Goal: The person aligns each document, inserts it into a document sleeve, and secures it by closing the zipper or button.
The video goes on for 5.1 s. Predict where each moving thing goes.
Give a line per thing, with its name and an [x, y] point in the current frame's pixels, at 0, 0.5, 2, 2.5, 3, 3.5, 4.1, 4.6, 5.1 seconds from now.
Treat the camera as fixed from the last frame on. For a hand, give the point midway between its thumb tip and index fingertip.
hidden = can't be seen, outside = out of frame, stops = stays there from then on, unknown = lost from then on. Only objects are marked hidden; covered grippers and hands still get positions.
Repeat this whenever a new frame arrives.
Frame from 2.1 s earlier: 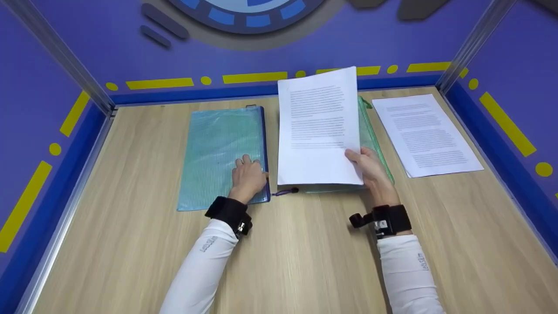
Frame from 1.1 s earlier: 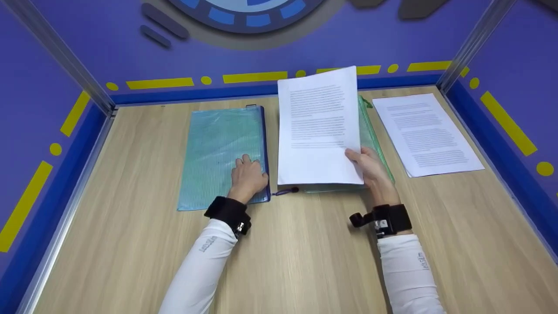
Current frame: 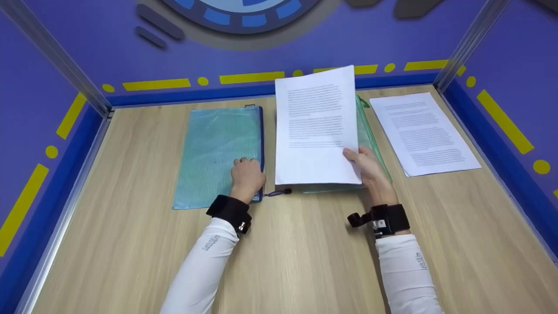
white printed paper document: [316, 128] [317, 129] [316, 130] [316, 130] [313, 134] [317, 139] [313, 150] [308, 151] [300, 143]
left hand: [261, 175] [260, 174] [258, 166] [255, 162] [251, 154] [251, 154] [251, 154] [253, 156] [255, 157]
right hand: [345, 153] [345, 152] [345, 152] [344, 152] [342, 151] [348, 153] [345, 161] [337, 160] [329, 156]

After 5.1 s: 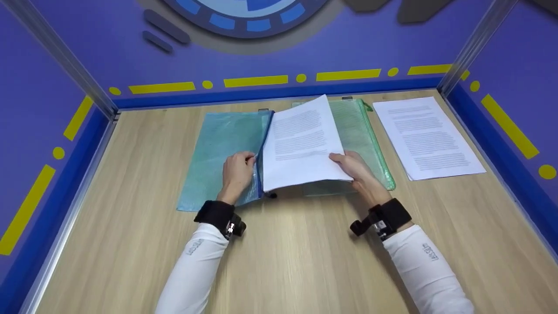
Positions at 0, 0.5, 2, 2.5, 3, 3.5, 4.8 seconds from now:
left hand: [258, 159] [264, 168] [264, 177] [262, 172] [257, 178] stops
right hand: [332, 159] [328, 165] [328, 168] stops

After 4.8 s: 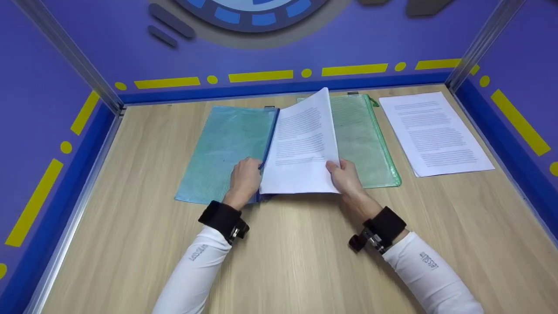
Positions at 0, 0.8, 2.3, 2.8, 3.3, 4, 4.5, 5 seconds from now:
blue mesh zipper document sleeve: [230, 154] [234, 156] [238, 155] [239, 156] [242, 157] [244, 156] [251, 158] [244, 155]
white printed paper document: [299, 147] [288, 148] [274, 151] [274, 152] [264, 154] [254, 153] [253, 155] [245, 154]
left hand: [262, 174] [268, 173] [273, 170] [277, 168] [279, 169] [281, 167] [287, 169] [280, 165]
right hand: [330, 164] [314, 163] [308, 170] [311, 161] [303, 164] [291, 163] [288, 169] [289, 164]

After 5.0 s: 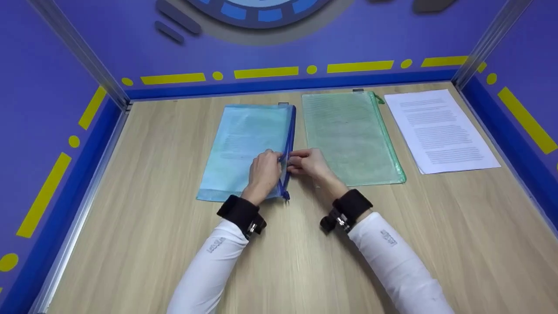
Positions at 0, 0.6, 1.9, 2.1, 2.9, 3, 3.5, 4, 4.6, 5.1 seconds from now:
blue mesh zipper document sleeve: [249, 151] [247, 149] [251, 145] [253, 147] [256, 146] [256, 146] [257, 143] [261, 142] [273, 141] [282, 139]
white printed paper document: [250, 149] [246, 148] [250, 142] [252, 145] [256, 143] [256, 143] [257, 141] [261, 141] [273, 140] [282, 138]
left hand: [284, 161] [288, 167] [286, 175] [285, 170] [284, 171] [283, 170] [277, 167] [277, 166] [271, 163] [264, 159]
right hand: [294, 160] [314, 159] [310, 166] [305, 168] [288, 178] [290, 179] [297, 167] [304, 164] [317, 160] [326, 157]

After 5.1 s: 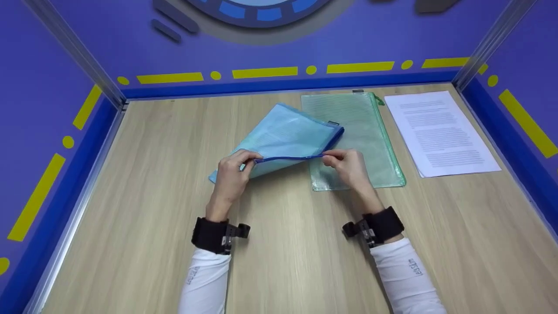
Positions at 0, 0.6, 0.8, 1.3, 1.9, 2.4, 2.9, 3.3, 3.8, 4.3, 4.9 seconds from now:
blue mesh zipper document sleeve: [281, 141] [286, 140] [287, 140] [280, 142] [289, 141] [293, 138] [296, 144] [300, 152] [296, 144] [287, 148] [266, 150]
white printed paper document: [281, 140] [286, 139] [287, 139] [280, 140] [289, 138] [293, 138] [295, 143] [299, 150] [294, 142] [284, 147] [264, 148]
left hand: [262, 162] [251, 159] [249, 159] [227, 156] [239, 154] [270, 160] [297, 180] [300, 187] [253, 162] [246, 172] [226, 176]
right hand: [326, 159] [336, 157] [338, 156] [367, 151] [368, 141] [342, 148] [320, 162] [324, 166] [324, 162] [318, 164] [310, 167]

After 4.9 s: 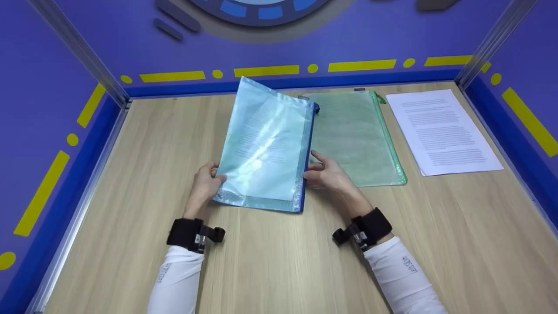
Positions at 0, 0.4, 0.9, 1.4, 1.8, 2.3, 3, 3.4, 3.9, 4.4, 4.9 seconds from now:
blue mesh zipper document sleeve: [267, 148] [252, 153] [251, 157] [250, 156] [240, 156] [226, 155] [210, 151] [186, 151] [164, 151] [153, 150] [152, 149]
white printed paper document: [265, 147] [251, 150] [248, 153] [248, 152] [237, 152] [224, 152] [207, 148] [184, 147] [162, 147] [151, 146] [151, 145]
left hand: [228, 174] [217, 177] [218, 178] [261, 191] [252, 190] [253, 189] [238, 185] [215, 183] [195, 183] [183, 179] [190, 177]
right hand: [310, 165] [297, 174] [292, 188] [290, 196] [279, 195] [267, 191] [285, 188] [288, 185] [296, 185] [302, 182] [314, 176]

